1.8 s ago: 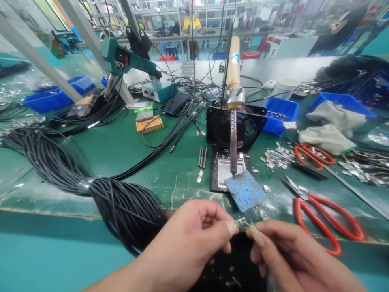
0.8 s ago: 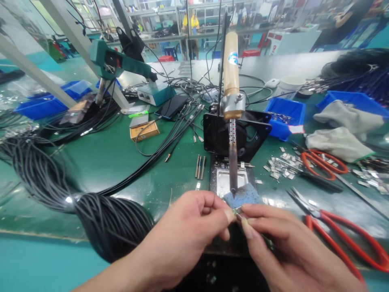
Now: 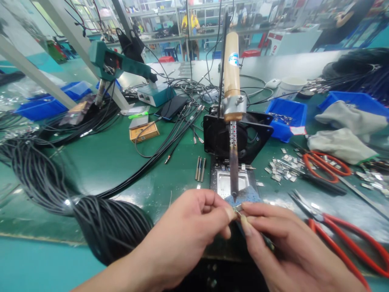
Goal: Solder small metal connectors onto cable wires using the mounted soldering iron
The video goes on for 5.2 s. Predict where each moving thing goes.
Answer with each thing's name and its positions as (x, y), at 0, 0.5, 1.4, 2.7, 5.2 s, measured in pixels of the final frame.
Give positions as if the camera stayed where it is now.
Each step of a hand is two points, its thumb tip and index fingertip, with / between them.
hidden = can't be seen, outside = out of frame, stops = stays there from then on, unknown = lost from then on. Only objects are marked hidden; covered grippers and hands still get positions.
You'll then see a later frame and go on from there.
black cable with metal connector: (236, 211) (236, 208) (237, 205) (238, 204) outside
left hand: (236, 209)/(235, 224) (238, 209)/(233, 224) (241, 205)/(234, 219) (240, 205)/(235, 217) outside
right hand: (247, 231)/(248, 229) (248, 229)/(246, 224) (245, 223)/(246, 220) (247, 222)/(247, 219) unknown

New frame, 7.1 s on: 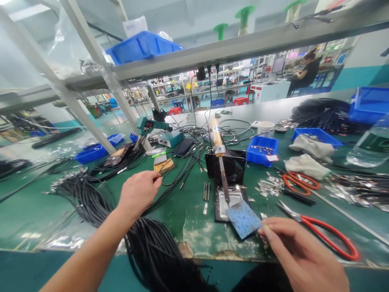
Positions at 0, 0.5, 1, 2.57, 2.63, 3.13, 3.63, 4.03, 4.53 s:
black cable with metal connector: hidden hidden (236, 273) (258, 290) (257, 289) (252, 275) (245, 265) (243, 248) (236, 222)
thin solder wire: hidden hidden hidden hidden hidden hidden hidden (257, 246) (245, 225)

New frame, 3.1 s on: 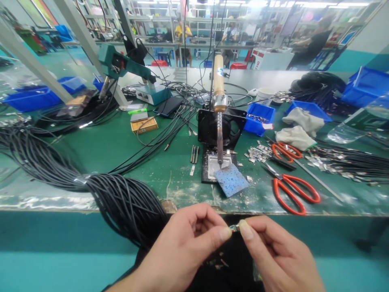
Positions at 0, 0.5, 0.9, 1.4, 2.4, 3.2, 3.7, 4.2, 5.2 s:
black cable with metal connector: (232, 229) (228, 222) (227, 207) (222, 183) (219, 172) (219, 170) stops
thin solder wire: hidden hidden (239, 204) (230, 186) hidden hidden hidden hidden hidden
left hand: (235, 226)/(227, 236) (230, 218)/(225, 229) (227, 207)/(220, 214) (224, 181)/(216, 190) (222, 169)/(215, 178) (221, 167)/(213, 176) (220, 166)/(212, 175) stops

